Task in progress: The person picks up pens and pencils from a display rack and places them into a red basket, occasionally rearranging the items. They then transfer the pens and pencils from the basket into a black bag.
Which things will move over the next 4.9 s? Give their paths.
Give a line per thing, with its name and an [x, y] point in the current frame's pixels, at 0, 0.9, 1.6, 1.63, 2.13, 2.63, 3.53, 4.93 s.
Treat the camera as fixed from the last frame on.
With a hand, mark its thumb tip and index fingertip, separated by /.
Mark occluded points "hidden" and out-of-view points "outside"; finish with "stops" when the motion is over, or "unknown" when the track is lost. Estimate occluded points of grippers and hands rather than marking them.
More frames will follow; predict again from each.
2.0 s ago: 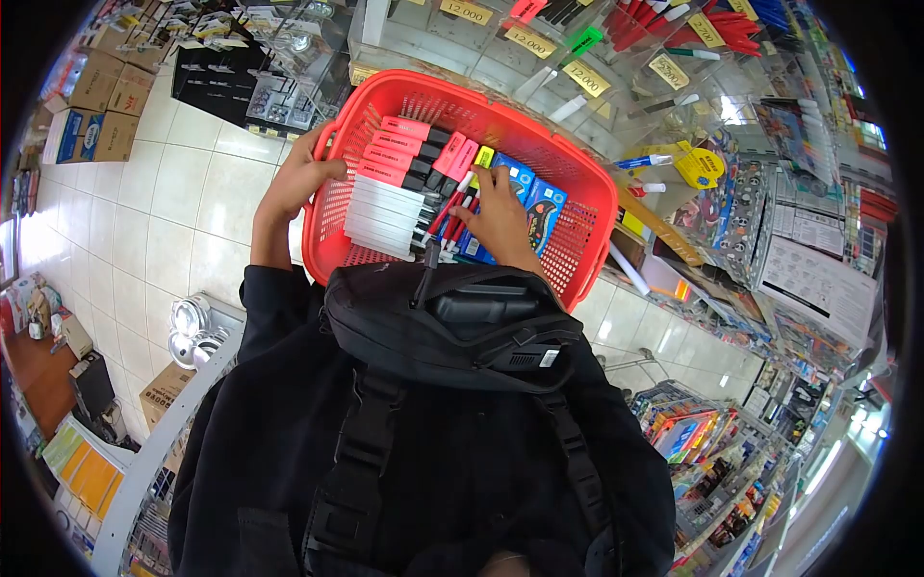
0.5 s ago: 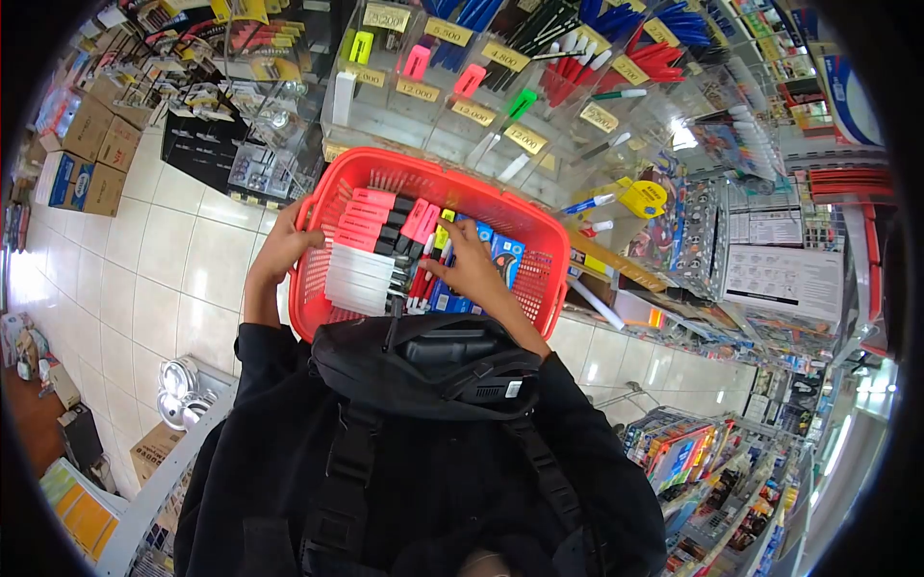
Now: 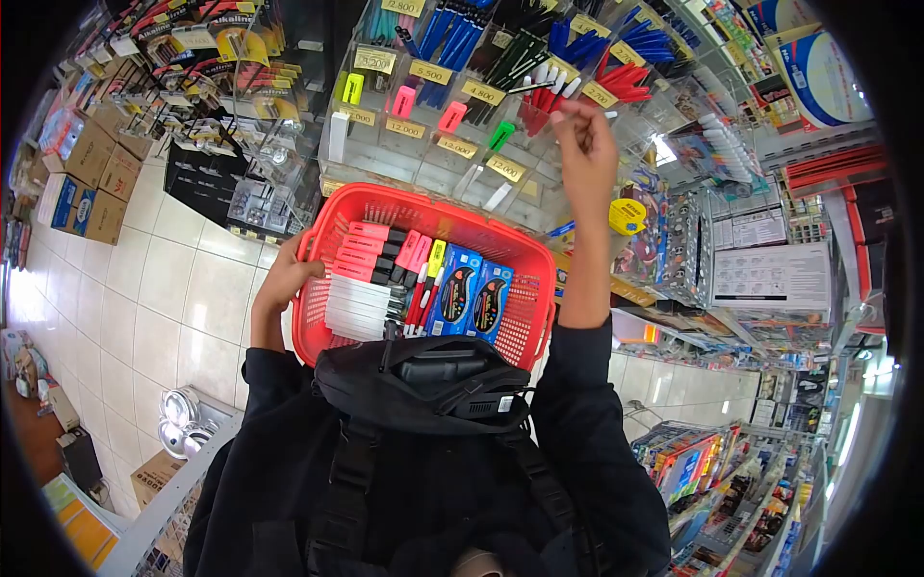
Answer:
red pen with white cap: hidden [613, 115] [433, 294] [432, 297] [425, 305] [425, 309] [425, 302] [418, 303]
right hand: [543, 126]/[548, 116] [645, 122]/[650, 120] [443, 275]/[447, 259] [439, 278]/[443, 262] [424, 292]/[429, 264] [431, 297]/[436, 282] [433, 282]/[438, 262] [425, 283]/[425, 268]

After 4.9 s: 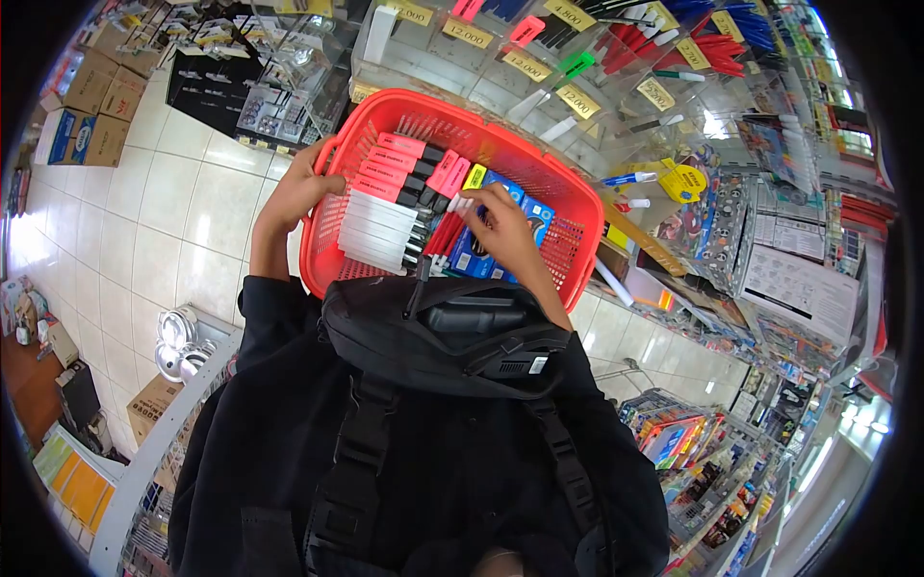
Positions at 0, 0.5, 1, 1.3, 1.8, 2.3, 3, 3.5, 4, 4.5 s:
red pen with white cap: hidden hidden [632, 47] [682, 52] [497, 211] [486, 222] [460, 234] [460, 237] [462, 236] hidden
right hand: [464, 213]/[465, 196] [663, 69]/[667, 59] [642, 34]/[658, 39] [700, 47]/[705, 53] [510, 188]/[509, 176] [499, 207]/[500, 187] [468, 230]/[483, 194] [462, 235]/[484, 195] [484, 218]/[500, 184] [672, 90]/[666, 84]

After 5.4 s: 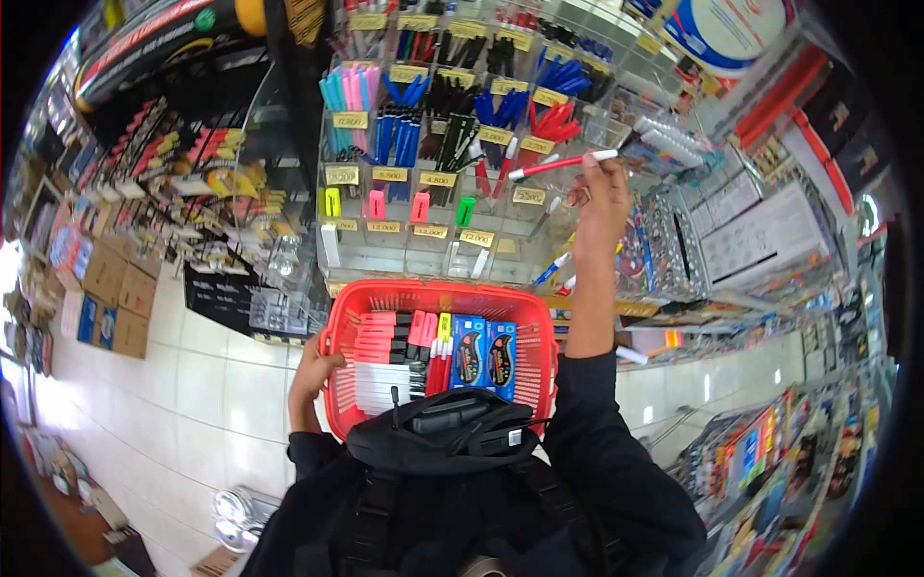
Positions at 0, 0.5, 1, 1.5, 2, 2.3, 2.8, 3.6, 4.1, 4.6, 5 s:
red pen with white cap: [562, 163] [543, 282] [454, 363] [447, 373] [448, 371] [447, 372] [447, 373] hidden hidden hidden hidden
red pen with white cap: hidden hidden hidden hidden hidden hidden hidden [490, 184] [483, 175] [558, 153] [515, 277]
right hand: [591, 160]/[587, 157] [566, 261]/[551, 249] [457, 350]/[459, 336] [442, 361]/[446, 331] [447, 363]/[453, 330] [444, 366]/[448, 333] [443, 367]/[444, 334] [498, 228]/[497, 216] [478, 172]/[485, 166] [577, 151]/[575, 142] [536, 256]/[519, 238]

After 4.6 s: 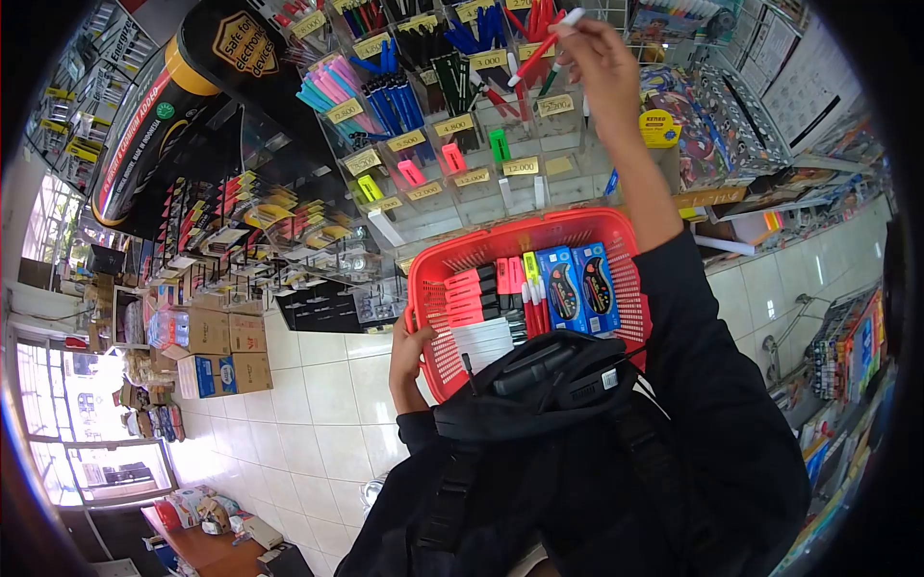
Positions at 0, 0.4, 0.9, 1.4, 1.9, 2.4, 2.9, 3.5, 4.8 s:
red pen with white cap: [544, 48] [561, 197] [570, 224] [555, 241] [533, 311] [532, 318] [534, 322] [534, 317] hidden
right hand: [563, 36]/[561, 29] [574, 167]/[551, 153] [580, 199]/[557, 176] [564, 213]/[547, 197] [533, 299]/[525, 273] [532, 308]/[524, 282] [533, 311]/[525, 289] [534, 304]/[530, 281] [486, 91]/[492, 81]

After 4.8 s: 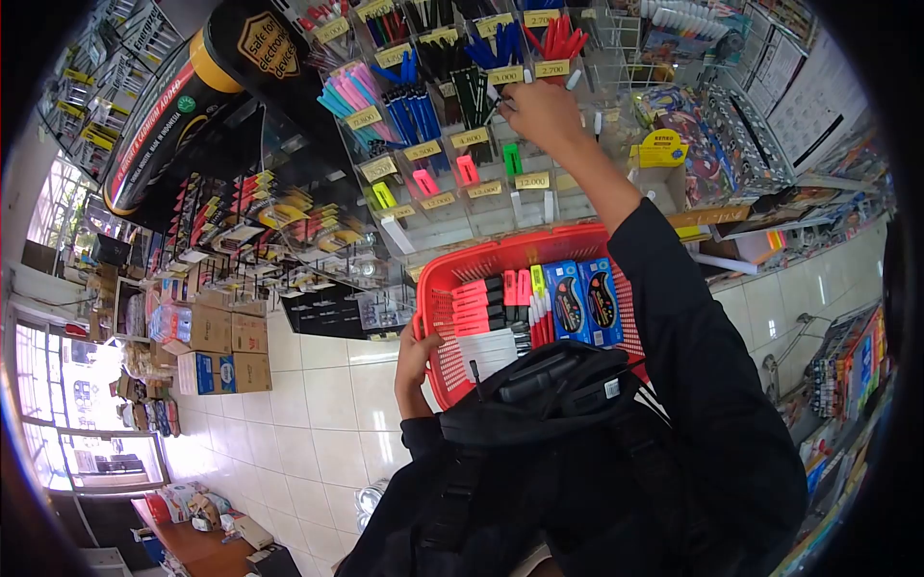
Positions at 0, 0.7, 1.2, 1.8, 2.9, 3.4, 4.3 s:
red pen with white cap: hidden [567, 172] [561, 290] [550, 318] [545, 321] stops
right hand: [503, 106]/[508, 97] [585, 141]/[570, 137] [562, 270]/[556, 267] [550, 307]/[546, 283] [546, 306]/[545, 284] [545, 320]/[541, 291] [546, 331]/[542, 288]

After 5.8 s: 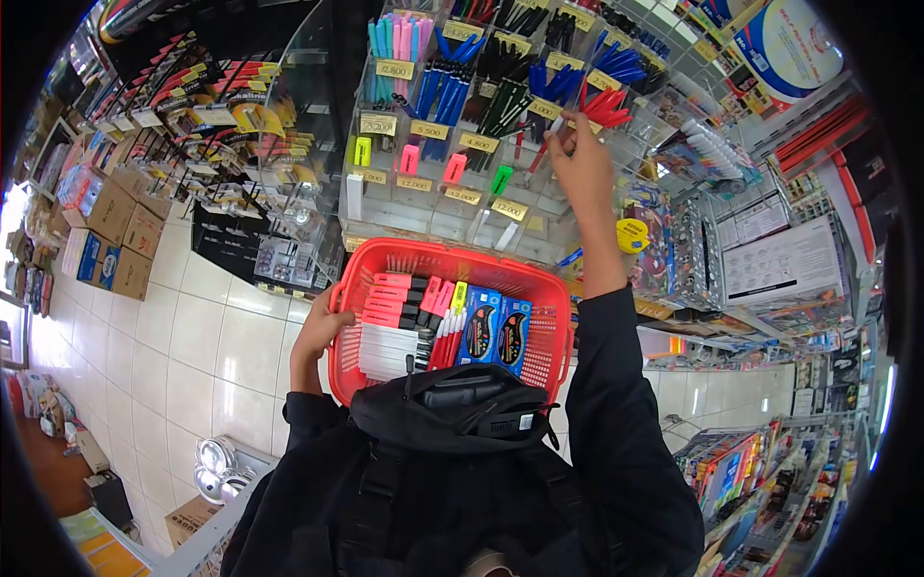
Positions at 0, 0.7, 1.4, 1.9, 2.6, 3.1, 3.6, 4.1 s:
red pen with white cap: [546, 144] [606, 141] [477, 311] [448, 345] [450, 345] [451, 342] [446, 350] [448, 350]
right hand: [551, 139]/[565, 122] [631, 136]/[650, 127] [494, 297]/[489, 287] [447, 329]/[453, 321] [451, 337]/[454, 304] [458, 312]/[463, 308] [441, 343]/[451, 321] [446, 346]/[452, 314]

